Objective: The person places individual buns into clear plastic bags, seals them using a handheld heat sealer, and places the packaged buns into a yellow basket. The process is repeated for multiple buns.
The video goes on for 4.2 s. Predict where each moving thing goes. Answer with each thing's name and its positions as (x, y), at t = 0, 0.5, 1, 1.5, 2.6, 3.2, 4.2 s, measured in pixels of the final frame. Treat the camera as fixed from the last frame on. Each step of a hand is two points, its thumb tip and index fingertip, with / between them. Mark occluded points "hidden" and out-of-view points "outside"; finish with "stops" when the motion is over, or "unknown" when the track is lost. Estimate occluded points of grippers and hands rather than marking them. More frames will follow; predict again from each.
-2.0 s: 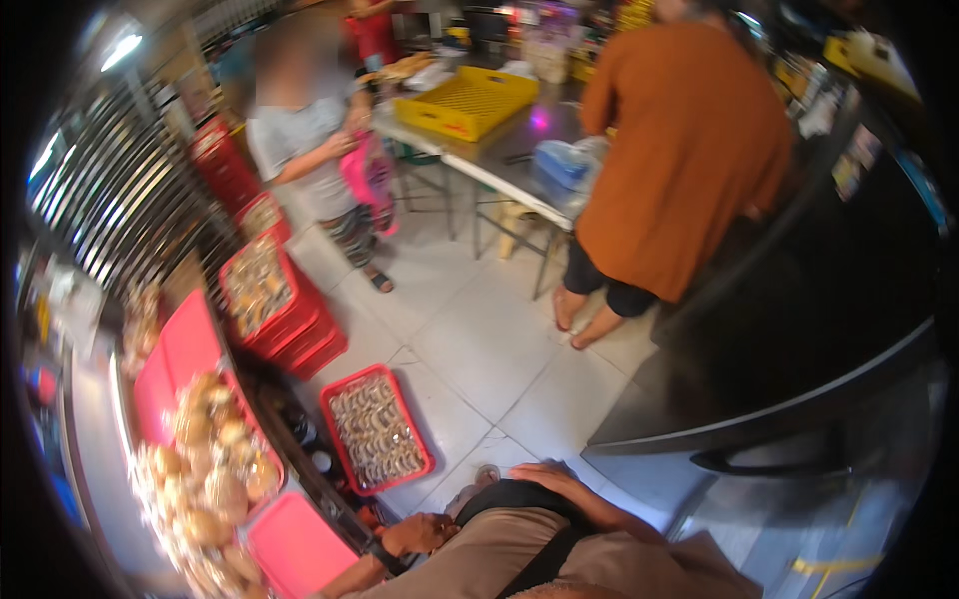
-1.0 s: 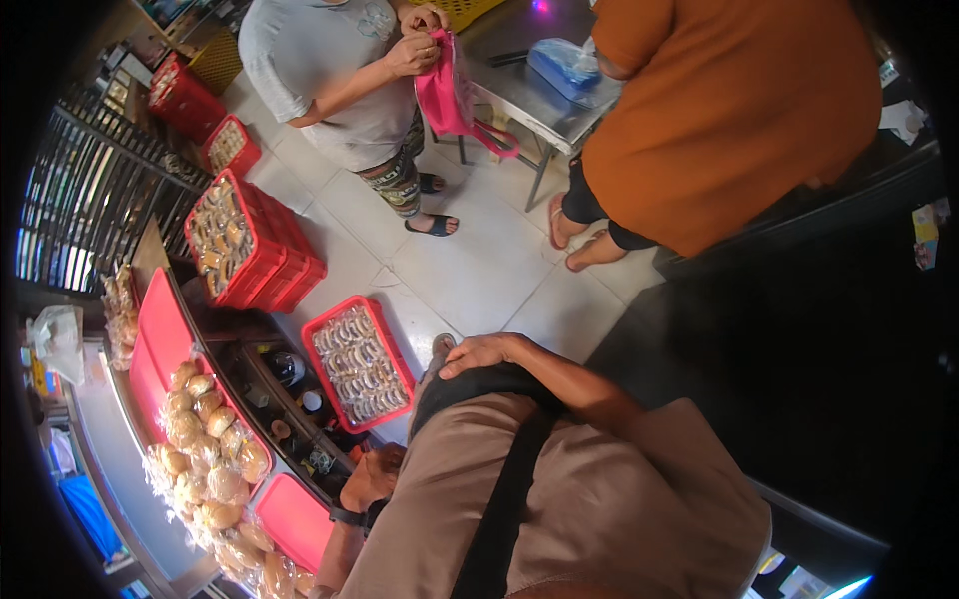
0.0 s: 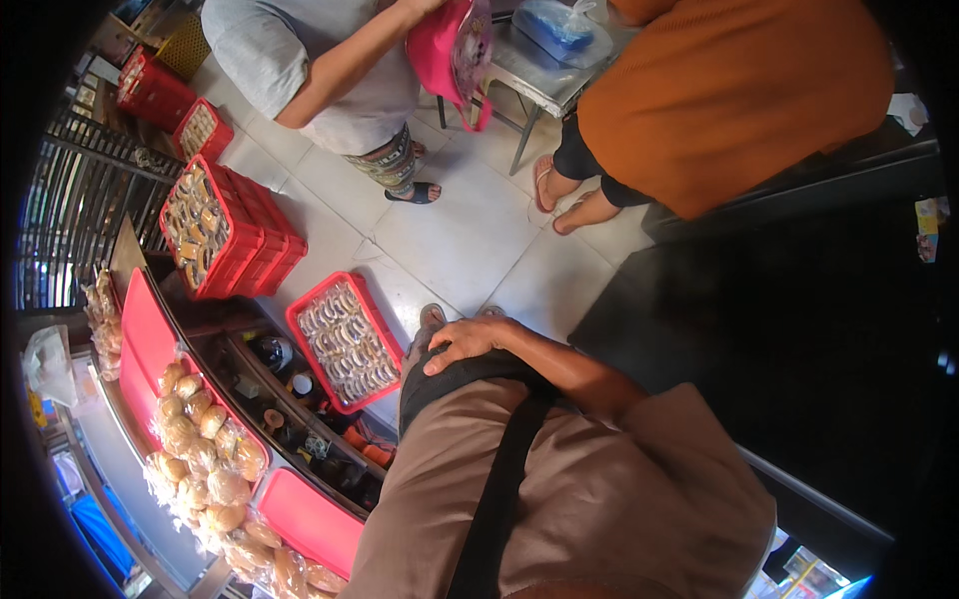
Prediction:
left hand: (415, 488)/(403, 477) (422, 462)/(410, 448) (419, 450)/(408, 435) (420, 440)/(410, 425) (405, 398)/(399, 383) (404, 421)/(400, 403) (395, 322)/(406, 298)
right hand: (430, 373)/(436, 350) (436, 365)/(447, 348) (439, 359)/(445, 344) (439, 358)/(443, 346) (434, 340)/(442, 344) (437, 338)/(440, 338) (417, 304)/(433, 316)

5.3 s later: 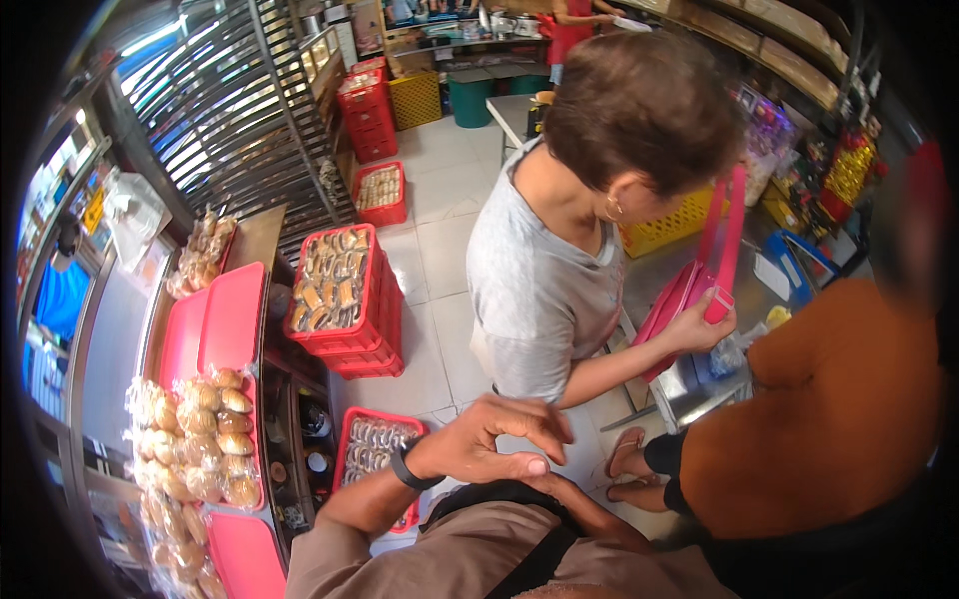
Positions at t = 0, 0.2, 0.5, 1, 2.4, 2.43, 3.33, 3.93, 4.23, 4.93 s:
clear plastic bag: hidden hidden hidden hidden (548, 123) (548, 123) (560, 120) (561, 131) (552, 108) (516, 56)
left hand: (544, 472)/(562, 457) (626, 585)/(700, 514) (725, 553)/(738, 494) (563, 336)/(528, 346) (484, 162)/(486, 165) (494, 158)/(498, 160) (554, 152)/(555, 150) (529, 145)/(532, 143) (531, 106)/(539, 102) (525, 85)/(528, 86)

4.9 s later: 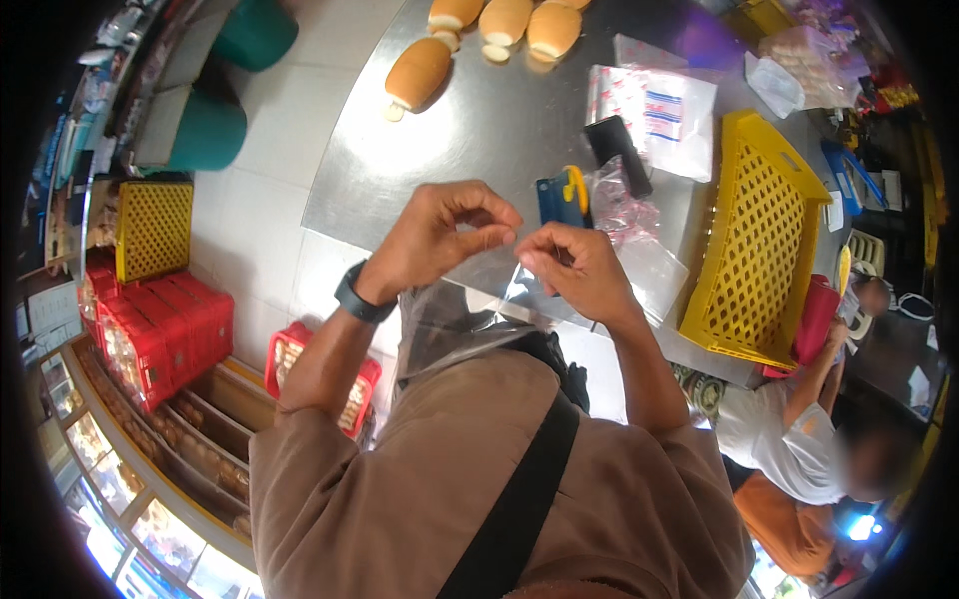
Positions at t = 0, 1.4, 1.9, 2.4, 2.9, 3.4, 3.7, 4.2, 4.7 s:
golden bread bun: (418, 72) (418, 72) (418, 72) (418, 72) (415, 68) (411, 65) (420, 72) (410, 93) (440, 105)
clear plastic bag: (472, 307) (306, 170) (346, 162) (362, 134) (405, 80) (399, 73) (407, 89) (376, 130) (413, 161)
left hand: (507, 240)/(511, 225) (370, 170)/(383, 181) (381, 159)/(385, 158) (402, 117)/(403, 112) (400, 105)/(398, 106) (400, 108)/(401, 111) (403, 104)/(406, 108) (383, 102)/(386, 105) (410, 107)/(414, 106)
right hand: (525, 264)/(522, 253) (405, 123)/(405, 139) (399, 124)/(404, 119) (412, 108)/(421, 106) (449, 68)/(458, 66) (445, 67)/(449, 62) (457, 69)/(455, 63) (454, 83)/(458, 87) (501, 102)/(485, 99)

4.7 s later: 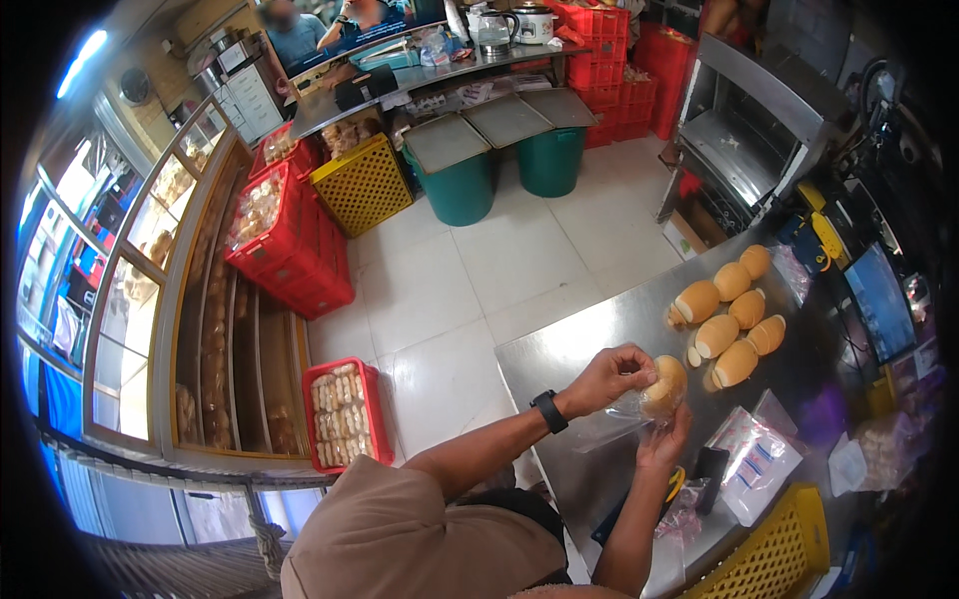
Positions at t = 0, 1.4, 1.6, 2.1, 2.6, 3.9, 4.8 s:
golden bread bun: (662, 385) (554, 506) (559, 520) (594, 461) (604, 463) (616, 428) (589, 483)
clear plastic bag: (637, 412) (559, 496) (562, 509) (610, 450) (640, 437) (607, 410) (595, 476)
left hand: (653, 376)/(653, 375) (545, 442)/(543, 450) (572, 429)/(571, 433) (592, 475)/(614, 454) (615, 429)/(618, 437) (610, 363)/(642, 383) (629, 429)/(622, 477)
right hand: (686, 405)/(678, 394) (602, 476)/(568, 463) (588, 480)/(555, 470) (610, 447)/(613, 448) (706, 434)/(717, 426) (606, 443)/(629, 412) (618, 527)/(645, 521)

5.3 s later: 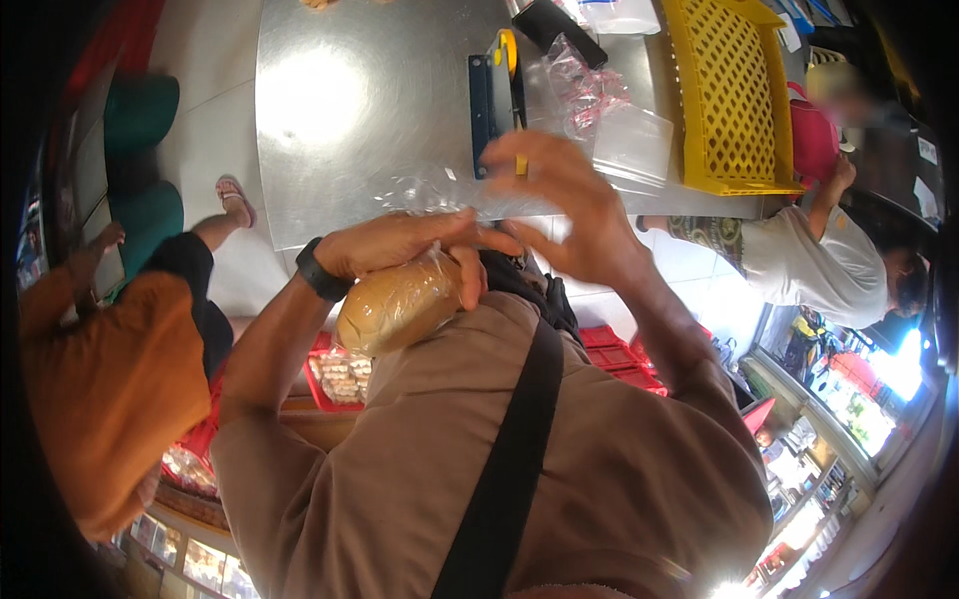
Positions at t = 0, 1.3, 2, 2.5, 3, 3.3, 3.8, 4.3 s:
golden bread bun: (399, 305) hidden (452, 190) (464, 171) (534, 157) (652, 168) (663, 178) (671, 162)
clear plastic bag: (402, 292) hidden (458, 176) (456, 170) (524, 197) (638, 186) (659, 170) (666, 154)
left hand: (470, 214)/(498, 265) (488, 172)/(487, 151) (455, 149)/(455, 151) (398, 114)/(437, 104) (546, 258)/(509, 238) (649, 222)/(654, 199) (662, 165)/(645, 148) (664, 148)/(645, 138)
right hand: (509, 211)/(496, 170) (514, 164)/(512, 165) (519, 146)/(527, 100) (491, 205)/(486, 123) (667, 173)/(560, 117) (669, 217)/(671, 142) (730, 178)/(738, 168) (714, 56)/(712, 31)

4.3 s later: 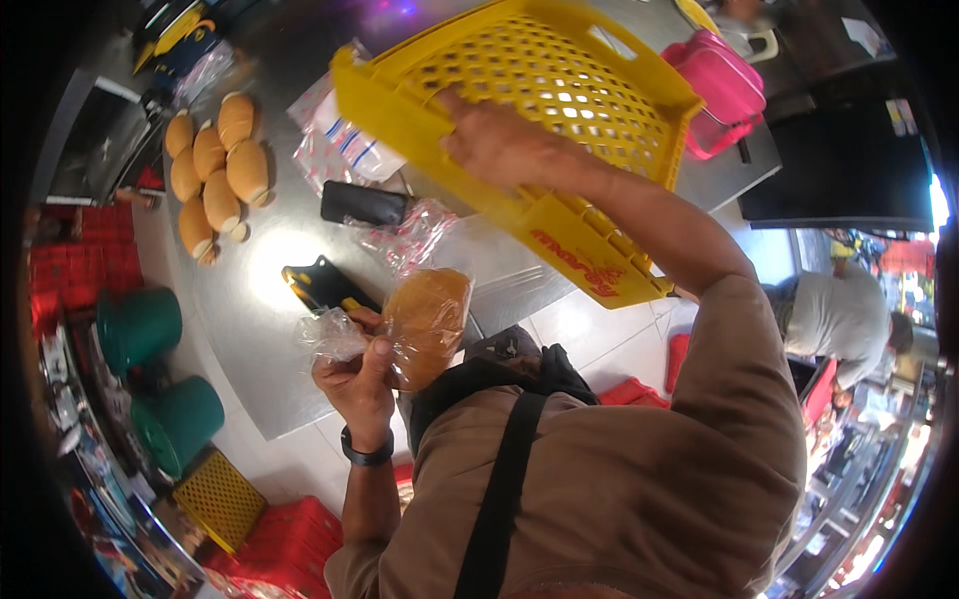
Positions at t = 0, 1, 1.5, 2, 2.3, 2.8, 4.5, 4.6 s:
yellow plastic basket: (532, 127) (552, 110) (543, 69) stops
golden bread bun: (426, 325) (430, 271) (535, 134) (522, 175) (522, 175) (522, 175) hidden hidden
clear plastic bag: (408, 328) (414, 279) (536, 152) (521, 182) (521, 182) (521, 182) hidden hidden
clear plastic bag: hidden hidden (471, 258) (474, 266) (468, 263) (496, 281) (274, 247) (273, 245)
left hand: (380, 340)/(370, 336) (415, 291)/(400, 281) (522, 283)/(509, 258) (458, 301)/(455, 297) (464, 299)/(458, 291) (480, 302)/(472, 292) (250, 237)/(248, 230) (249, 235)/(246, 228)
right hand: (451, 143)/(447, 106) (473, 186)/(474, 156) (527, 154)/(530, 114) (512, 261)/(506, 248) (491, 265)/(488, 257) (507, 289)/(504, 266) (245, 224)/(247, 217) (245, 223)/(245, 216)

